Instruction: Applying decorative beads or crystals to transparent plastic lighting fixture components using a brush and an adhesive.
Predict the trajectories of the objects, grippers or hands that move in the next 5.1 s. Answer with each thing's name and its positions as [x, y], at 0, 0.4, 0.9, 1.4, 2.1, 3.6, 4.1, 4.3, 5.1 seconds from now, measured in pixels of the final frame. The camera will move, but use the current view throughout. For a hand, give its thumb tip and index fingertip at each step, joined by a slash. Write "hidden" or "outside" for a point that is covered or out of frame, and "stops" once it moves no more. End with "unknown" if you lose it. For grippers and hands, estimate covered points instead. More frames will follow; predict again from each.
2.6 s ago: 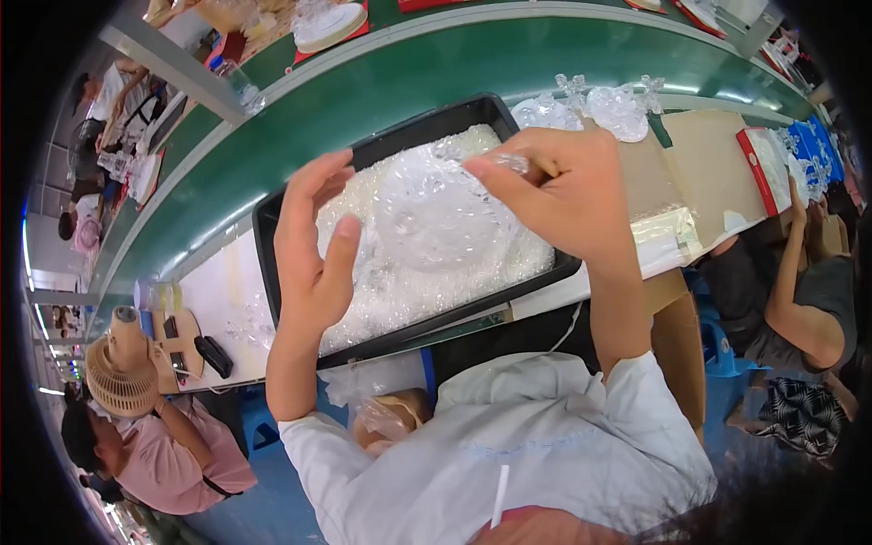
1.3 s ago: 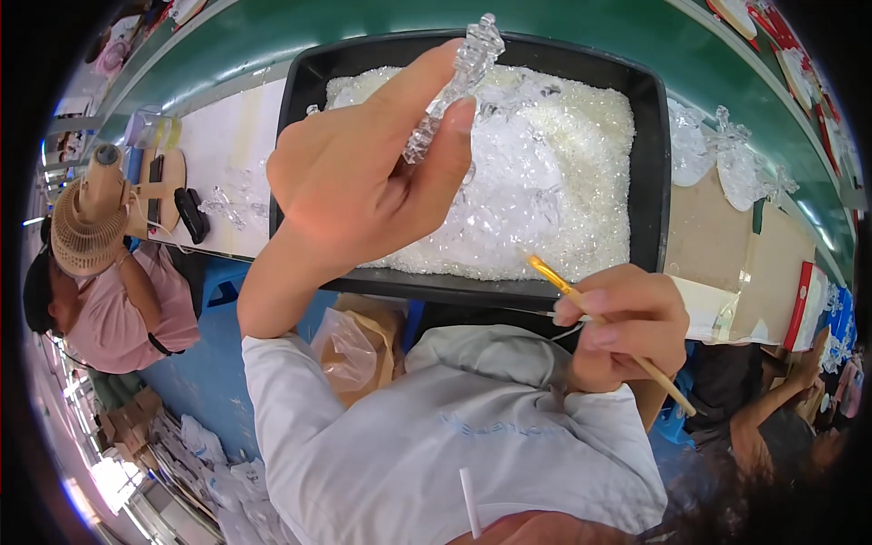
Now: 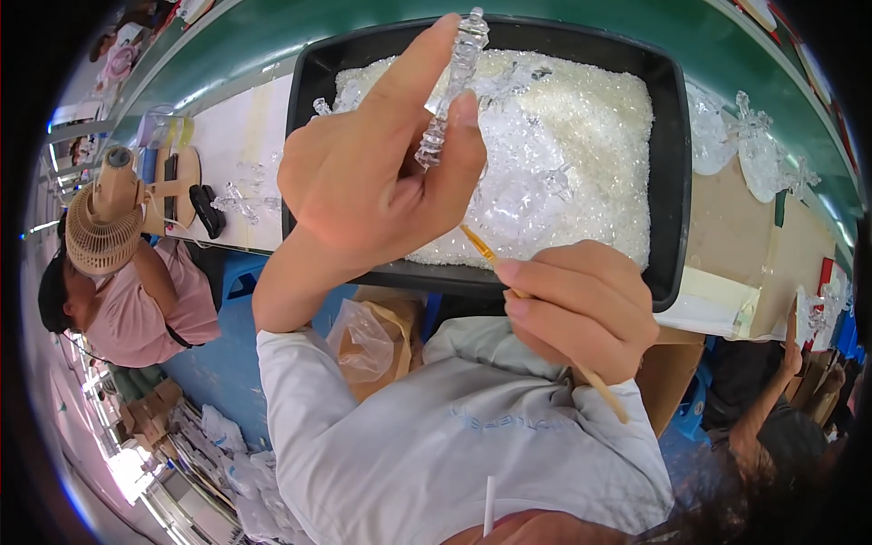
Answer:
thin wooden brush with gold ferrule: [542, 320] [532, 321] [582, 326] [552, 305] [550, 310] [605, 277] [578, 267] [637, 216] [635, 275]
clear plastic ornament with round base: [488, 147] [495, 149] [521, 157] [514, 165] [512, 160] [438, 210] [400, 223] [475, 245] [487, 189]
left hand: [458, 96]/[444, 42] [463, 98]/[452, 34] [473, 123]/[494, 74] [443, 133]/[463, 91] [445, 154]/[430, 97] [414, 283]/[431, 255] [408, 273]/[415, 257] [486, 194]/[500, 192] [503, 125]/[519, 112]
right hand: [511, 292]/[527, 291] [501, 295]/[515, 291] [554, 290]/[571, 300] [521, 263]/[533, 266] [519, 276]/[535, 284] [571, 267]/[588, 258] [553, 255]/[562, 247] [657, 284]/[651, 259] [693, 307]/[691, 226]

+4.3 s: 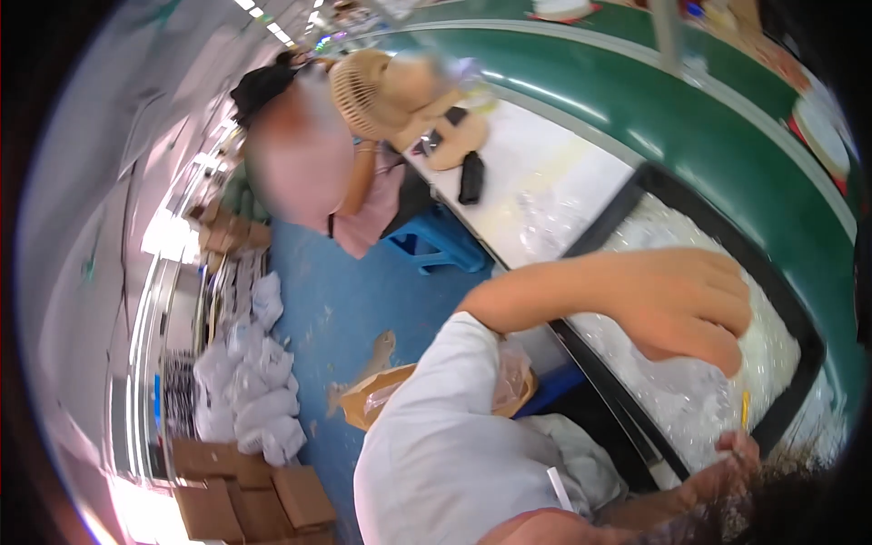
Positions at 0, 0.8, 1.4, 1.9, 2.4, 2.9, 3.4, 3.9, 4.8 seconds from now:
thin wooden brush with gold ferrule: [744, 429] [723, 460] [701, 487] [718, 473] [691, 453] [685, 448] [672, 439] [678, 441] [711, 444]
clear plastic ornament with round base: [688, 381] [706, 357] [702, 365] [719, 323] [720, 311] [720, 308] [718, 309] [724, 308] [726, 334]
left hand: [712, 361]/[721, 365] [738, 331]/[750, 332] [723, 348]/[733, 325] [734, 270]/[743, 255] [727, 247]/[740, 223] [725, 244]/[738, 221] [736, 248]/[740, 217] [724, 257]/[739, 238] [710, 316]/[730, 291]
right hand: [723, 478]/[732, 460] [737, 497]/[767, 448] [729, 449]/[751, 418] [716, 507]/[725, 477] [680, 445]/[694, 448] [665, 446]/[685, 445] [661, 427]/[676, 430] [668, 434]/[680, 435] [702, 426]/[713, 423]

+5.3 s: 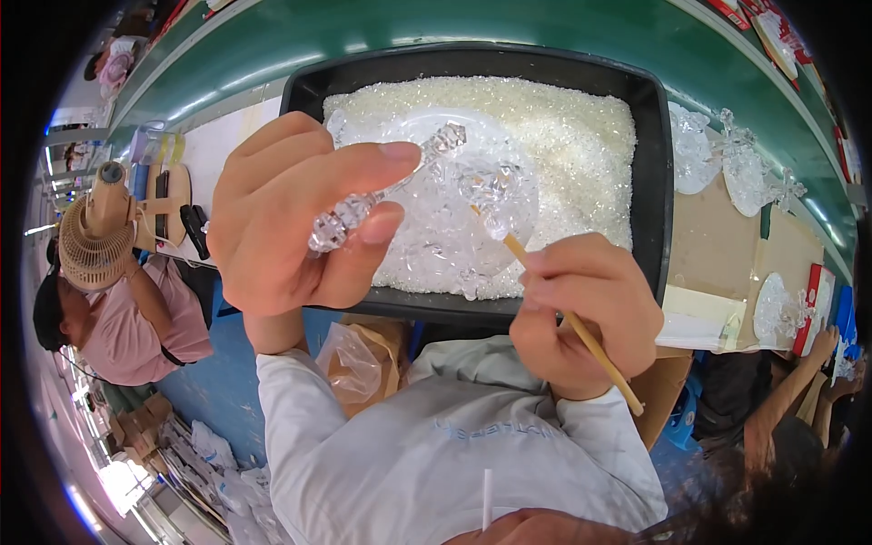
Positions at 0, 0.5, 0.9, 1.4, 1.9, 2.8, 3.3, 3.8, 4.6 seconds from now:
thin wooden brush with gold ferrule: [557, 308] [549, 302] [543, 301] [556, 316] [619, 321] [565, 336] [558, 325] [547, 326] [575, 342]
clear plastic ornament with round base: [443, 198] [435, 207] [439, 213] [428, 216] [425, 247] [416, 269] [412, 276] [418, 287] [406, 204]
left hand: [405, 194]/[388, 151] [401, 195]/[383, 142] [406, 190]/[384, 146] [406, 204]/[405, 155] [389, 310]/[367, 264] [383, 301]/[381, 310] [385, 300]/[388, 322] [388, 320]/[397, 342] [342, 132]/[341, 112]
right hand: [535, 287]/[542, 289] [525, 275]/[536, 273] [523, 271]/[532, 270] [523, 288]/[535, 282] [609, 336]/[632, 334] [543, 333]/[552, 333] [535, 324]/[541, 322] [524, 326]/[533, 319] [558, 347]/[578, 347]

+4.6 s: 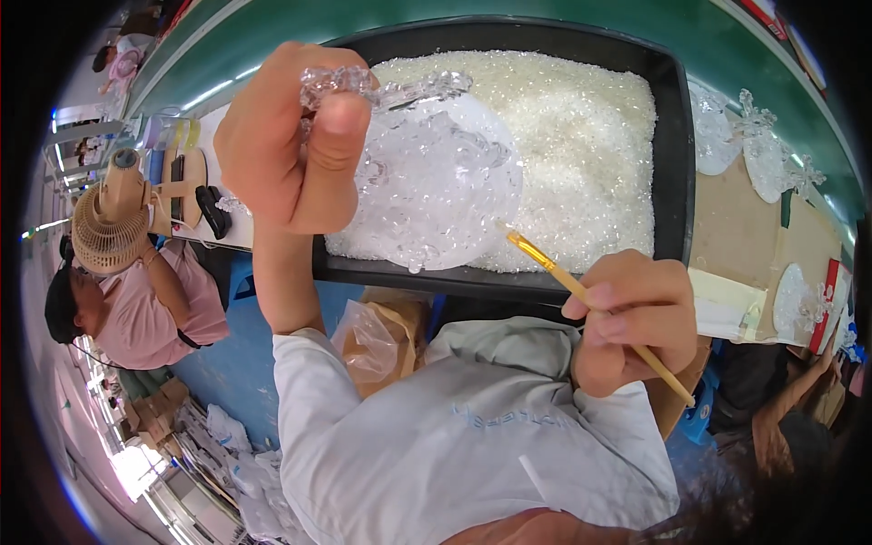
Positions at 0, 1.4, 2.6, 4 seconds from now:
thin wooden brush with gold ferrule: [599, 316] [561, 296] [558, 302] [570, 316]
clear plastic ornament with round base: [422, 163] [428, 148] [405, 158] [415, 127]
left hand: [355, 87]/[355, 74] [395, 111]/[368, 97] [397, 133]/[371, 102] [334, 144]/[321, 97]
right hand: [581, 322]/[602, 322] [535, 282]/[547, 286] [537, 294]/[549, 296] [547, 308]/[550, 311]

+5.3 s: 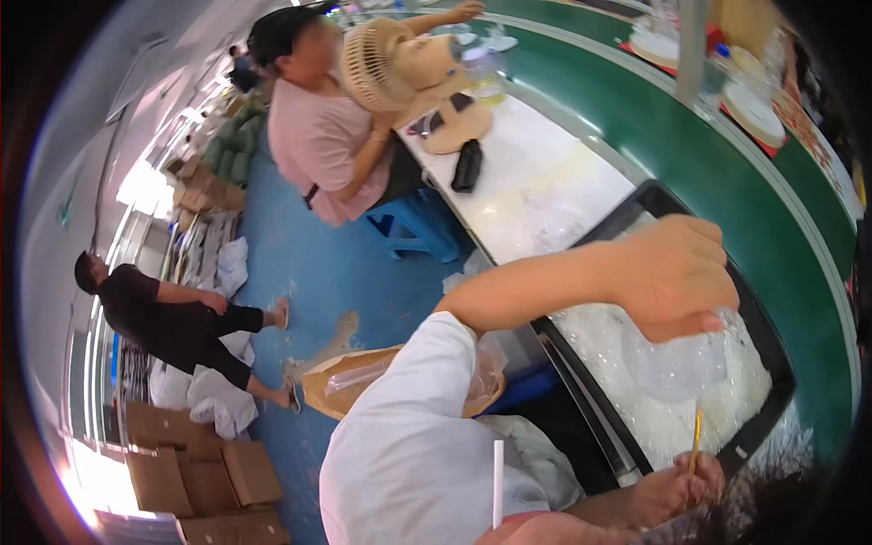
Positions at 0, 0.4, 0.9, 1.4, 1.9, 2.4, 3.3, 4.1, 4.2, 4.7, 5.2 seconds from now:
thin wooden brush with gold ferrule: [694, 456] [684, 474] [668, 469] [681, 476] [675, 466] [681, 469] [754, 407] [686, 472] [669, 457] [659, 458] [659, 430]
clear plastic ornament with round base: [679, 347] [716, 334] [719, 353] [731, 288] [726, 193] [802, 317] stops
clear plastic ornament with round base: hidden hidden hidden hidden [650, 280] [662, 291] [715, 357] [735, 344] [735, 340] [735, 343] [747, 358]
left hand: [715, 331]/[716, 311] [682, 307]/[681, 260] [653, 316]/[660, 284] [740, 209]/[728, 194] [722, 168]/[718, 158] [641, 255]/[650, 218] [657, 335]/[673, 326] [728, 281]/[734, 262] [727, 279]/[733, 261] [726, 275]/[723, 257] [752, 315]/[769, 297]
right hand: [695, 484]/[692, 462] [673, 489]/[675, 493] [656, 466]/[664, 467] [669, 497]/[678, 483] [672, 462]/[677, 461] [681, 470]/[687, 460] [741, 381]/[752, 332] [689, 469]/[698, 461] [672, 445]/[677, 446] [655, 448]/[664, 450] [656, 420]/[668, 418]

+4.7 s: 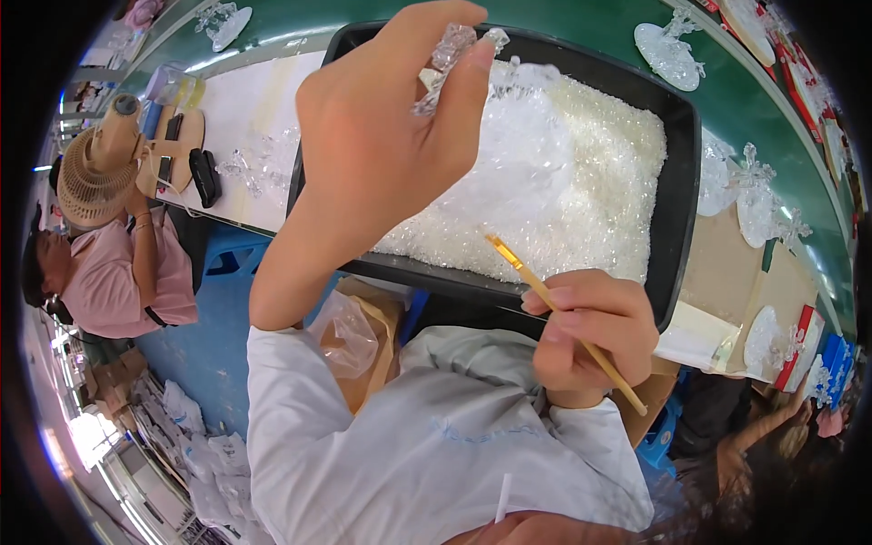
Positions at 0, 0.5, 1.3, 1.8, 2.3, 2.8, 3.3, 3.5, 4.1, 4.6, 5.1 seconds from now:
thin wooden brush with gold ferrule: [565, 323] [541, 287] [598, 302] [584, 311] [576, 314] [574, 308] [576, 315] [574, 314] [644, 320] [602, 330] [600, 331]
clear plastic ornament with round base: [501, 139] [493, 180] [554, 154] [592, 180] [615, 190] [592, 198] [589, 205] [594, 204] [520, 222] [495, 255] [495, 256]
left hand: [474, 49]/[454, 33] [517, 66]/[520, 10] [482, 85]/[488, 51] [472, 134]/[490, 107] [477, 146]/[457, 83] [471, 159]/[480, 128] [474, 164]/[482, 134] [478, 163]/[483, 130] [449, 294]/[418, 315] [448, 311]/[445, 352] [448, 317]/[447, 351]
right hand: [553, 312]/[562, 312] [532, 274]/[539, 270] [585, 303]/[610, 305] [558, 295]/[577, 292] [561, 297]/[574, 298] [555, 286]/[574, 290] [547, 295]/[570, 291] [546, 289]/[568, 286] [648, 321]/[657, 330] [579, 330]/[596, 326] [571, 331]/[594, 331]

